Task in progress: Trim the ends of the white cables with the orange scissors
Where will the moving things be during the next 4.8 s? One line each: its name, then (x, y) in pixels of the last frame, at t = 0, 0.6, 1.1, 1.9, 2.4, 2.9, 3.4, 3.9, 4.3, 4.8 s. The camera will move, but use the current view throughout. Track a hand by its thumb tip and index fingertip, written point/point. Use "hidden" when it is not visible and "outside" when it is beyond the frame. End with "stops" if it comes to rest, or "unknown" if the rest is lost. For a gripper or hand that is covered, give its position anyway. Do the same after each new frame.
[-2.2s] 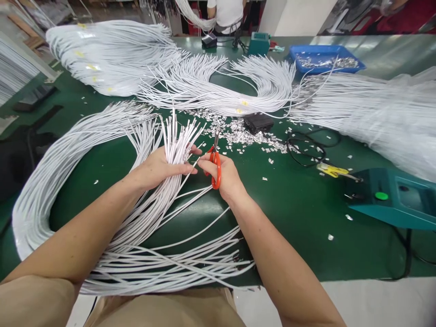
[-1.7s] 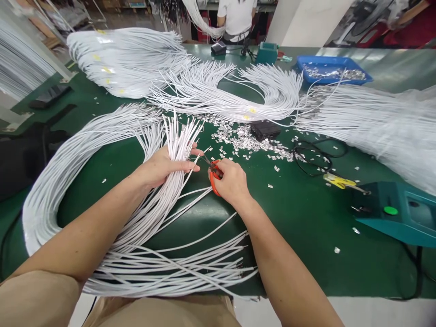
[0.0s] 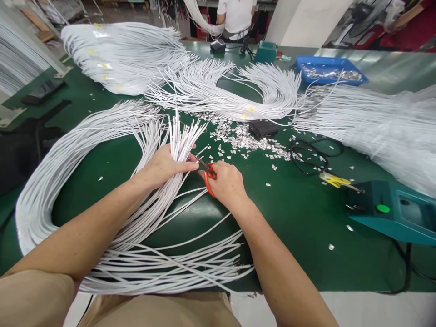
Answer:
orange-handled scissors: (208, 173) (224, 164) (221, 165) (211, 170) (214, 168) (219, 165) (215, 168) (214, 171) (210, 175) (218, 168)
left hand: (198, 166)/(194, 150) (202, 170)/(197, 152) (204, 169)/(199, 155) (199, 164)/(193, 149) (198, 164)/(193, 150) (194, 170)/(197, 160) (198, 173)/(199, 161) (197, 170)/(194, 161) stops
right hand: (202, 171)/(210, 180) (205, 159)/(204, 159) (206, 163)/(205, 164) (213, 167)/(215, 170) (212, 165)/(216, 173) (203, 159)/(204, 168) (200, 164)/(200, 165) (206, 171)/(211, 176) (207, 174)/(212, 180) (207, 167)/(209, 171)

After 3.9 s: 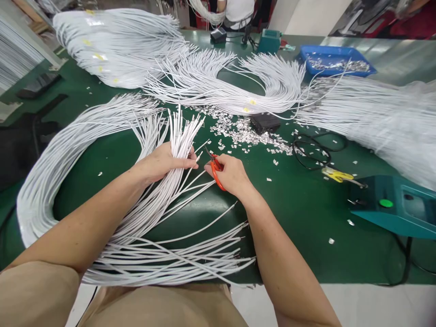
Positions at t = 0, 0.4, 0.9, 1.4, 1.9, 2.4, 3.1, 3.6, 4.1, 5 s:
right hand: (207, 166)/(211, 171) (207, 169)/(212, 175) (208, 162)/(210, 166) (205, 158)/(203, 159) (206, 158)/(205, 160) (205, 158)/(203, 160) (208, 170)/(214, 177) (202, 170)/(210, 177) (203, 158)/(202, 158) (202, 159)/(201, 161)

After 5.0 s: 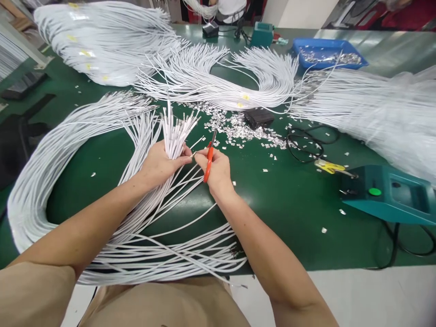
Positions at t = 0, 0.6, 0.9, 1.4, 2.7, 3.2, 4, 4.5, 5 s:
orange-handled scissors: (210, 157) (212, 157) (202, 164) (201, 165) (212, 157) stops
left hand: (193, 158)/(189, 156) (193, 157)/(186, 150) (190, 153)/(184, 149) (191, 155)/(186, 151) (191, 157)/(188, 155) (191, 158)/(189, 155) (194, 155)/(186, 147) (195, 159)/(190, 154) (194, 160)/(189, 155)
right hand: (196, 155)/(195, 157) (198, 152)/(196, 156) (199, 163)/(206, 170) (194, 163)/(200, 170) (194, 155)/(195, 156) (195, 155)/(196, 157) (196, 151)/(195, 153) (195, 154)/(197, 157) (194, 150)/(195, 152)

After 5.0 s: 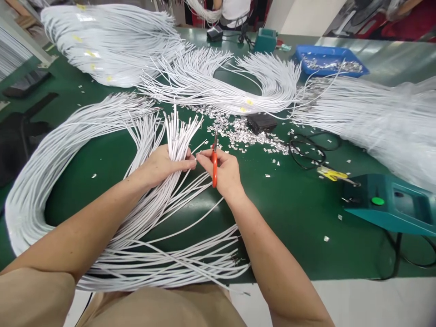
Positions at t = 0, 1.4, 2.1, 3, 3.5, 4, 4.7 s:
orange-handled scissors: (215, 162) (208, 168) (209, 167) (220, 160) (218, 161) (221, 160) (217, 162)
right hand: (197, 155)/(198, 156) (204, 167)/(209, 173) (202, 168)/(209, 172) (202, 156)/(202, 157) (200, 156)/(199, 156) (204, 152)/(202, 150) (201, 154)/(200, 159)

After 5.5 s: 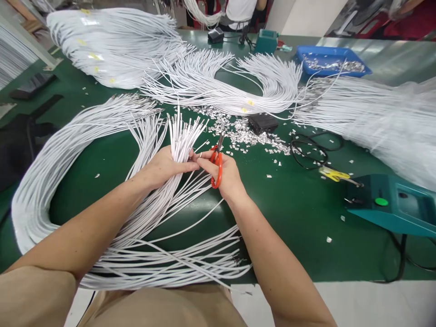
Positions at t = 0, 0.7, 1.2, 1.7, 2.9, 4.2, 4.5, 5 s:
orange-handled scissors: (217, 162) (210, 168) (217, 164) (221, 162) (224, 160) (210, 165) (211, 163) (222, 160)
left hand: (199, 166)/(193, 158) (199, 162)/(193, 157) (199, 162)/(191, 156) (201, 164)/(195, 161) (200, 165)/(199, 153) (197, 158)/(196, 149) (197, 158)/(196, 149) (196, 165)/(197, 158)
right hand: (198, 157)/(200, 158) (208, 167)/(212, 175) (205, 162)/(206, 164) (202, 156)/(202, 156) (207, 151)/(207, 154) (210, 163)/(212, 168) (209, 159)/(215, 169) (205, 153)/(209, 159)

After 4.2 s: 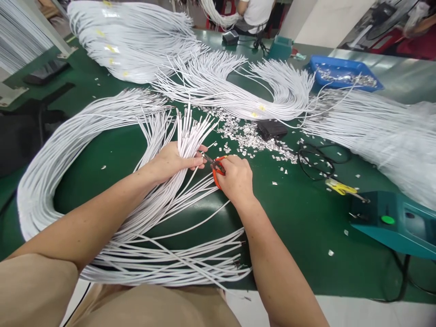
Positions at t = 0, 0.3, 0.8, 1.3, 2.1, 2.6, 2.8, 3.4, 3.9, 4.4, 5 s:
orange-handled scissors: (217, 167) (218, 165) (231, 164) (217, 170) (215, 171) (227, 165) (228, 165) (226, 166) (230, 165) stops
left hand: (207, 160)/(205, 150) (207, 160)/(205, 150) (205, 166)/(205, 159) (205, 165)/(201, 158) (208, 163)/(201, 155) (210, 164)/(202, 157) (210, 166)/(203, 159) (210, 166)/(204, 159) (208, 166)/(205, 155) (207, 159)/(201, 152) (211, 163)/(202, 156)
right hand: (217, 165)/(219, 170) (217, 161)/(221, 172) (215, 155)/(218, 161) (213, 170)/(217, 176) (210, 170)/(217, 177) (212, 160)/(210, 163) (211, 158)/(209, 159) (211, 159)/(209, 160) (218, 155)/(215, 156) (209, 160)/(211, 164) (214, 153)/(212, 160)

